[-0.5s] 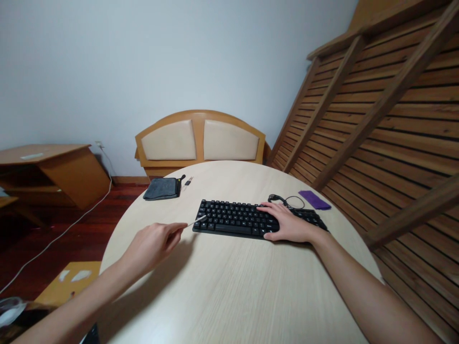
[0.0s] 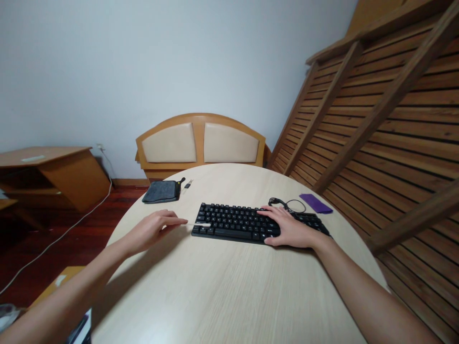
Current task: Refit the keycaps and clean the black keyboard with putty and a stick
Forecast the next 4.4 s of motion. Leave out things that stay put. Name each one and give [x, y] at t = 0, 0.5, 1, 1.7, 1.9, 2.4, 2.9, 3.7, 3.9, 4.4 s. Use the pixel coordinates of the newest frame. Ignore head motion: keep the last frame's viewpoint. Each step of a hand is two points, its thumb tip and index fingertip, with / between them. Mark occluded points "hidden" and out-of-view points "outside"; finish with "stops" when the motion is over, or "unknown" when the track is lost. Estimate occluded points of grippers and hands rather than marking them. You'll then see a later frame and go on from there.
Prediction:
small white cleaning brush: [198, 225] [200, 224] [207, 219] [207, 214] [226, 214] [247, 205] [298, 191] [315, 198] [312, 197] [315, 204]
left hand: [178, 224]/[189, 223] [183, 221]/[194, 221] [193, 218]/[202, 218] [191, 213]/[200, 212] [213, 212]/[221, 212] [232, 224]/[243, 213] [234, 236]/[236, 213] [234, 236]/[234, 216] [235, 236]/[233, 216] [199, 191]/[197, 186]
right hand: [267, 243]/[257, 214] [266, 243]/[257, 214] [266, 243]/[257, 214] [266, 244]/[257, 214] [266, 244]/[258, 213] [242, 207]/[236, 215] [295, 180]/[291, 185] [314, 200]/[315, 203] [310, 196]/[314, 197] [265, 202]/[264, 199]

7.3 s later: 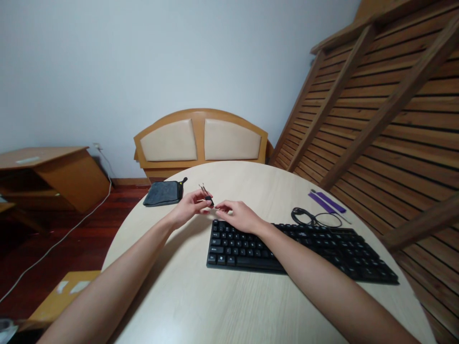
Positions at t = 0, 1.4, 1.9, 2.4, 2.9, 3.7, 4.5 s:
wire keycap puller with black grip: [209, 201] [221, 207] [218, 204] [229, 207] stops
left hand: [214, 203]/[212, 198] [221, 209]/[220, 207] [220, 205]/[217, 205] [216, 223]/[217, 219] [216, 224]/[215, 224] [213, 224]/[214, 224] [212, 226]/[212, 226]

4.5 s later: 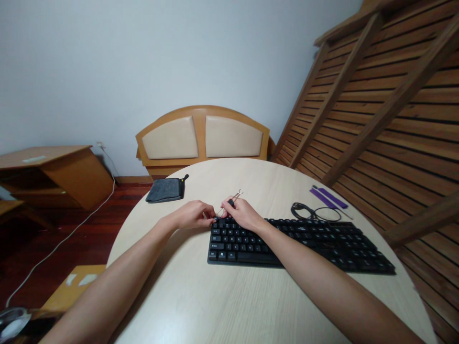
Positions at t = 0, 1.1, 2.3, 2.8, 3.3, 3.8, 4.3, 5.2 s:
black keycap: hidden hidden [217, 218] [217, 218] [217, 218] [216, 217] [214, 214] [210, 193]
left hand: [214, 222]/[213, 222] [213, 221]/[214, 221] [213, 221]/[215, 220] [213, 220]/[215, 220] [213, 220]/[215, 220] [213, 221]/[215, 220] [212, 219]/[211, 217] [209, 195]/[208, 195]
right hand: [222, 203]/[220, 210] [221, 207]/[225, 213] [221, 199]/[221, 209] [219, 206]/[223, 216] [219, 205]/[224, 215] [222, 201]/[226, 217] [226, 200]/[227, 214] [227, 201]/[231, 207]

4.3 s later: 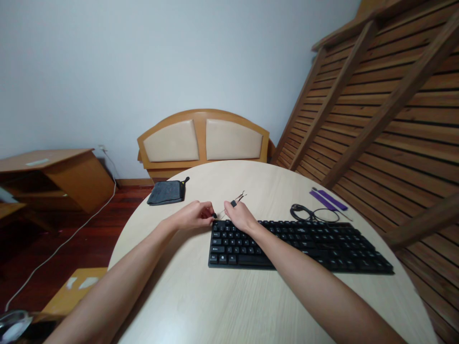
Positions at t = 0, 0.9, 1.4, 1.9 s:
wire keycap puller with black grip: [234, 203] [234, 204] [240, 216] [237, 218]
black keycap: [214, 216] [211, 195] [209, 185] [209, 183]
left hand: [212, 221]/[212, 219] [210, 197]/[208, 197] [209, 186]/[208, 187] [208, 185]/[206, 184]
right hand: [226, 202]/[227, 216] [227, 203]/[231, 209] [228, 211]/[235, 222] [225, 213]/[230, 222]

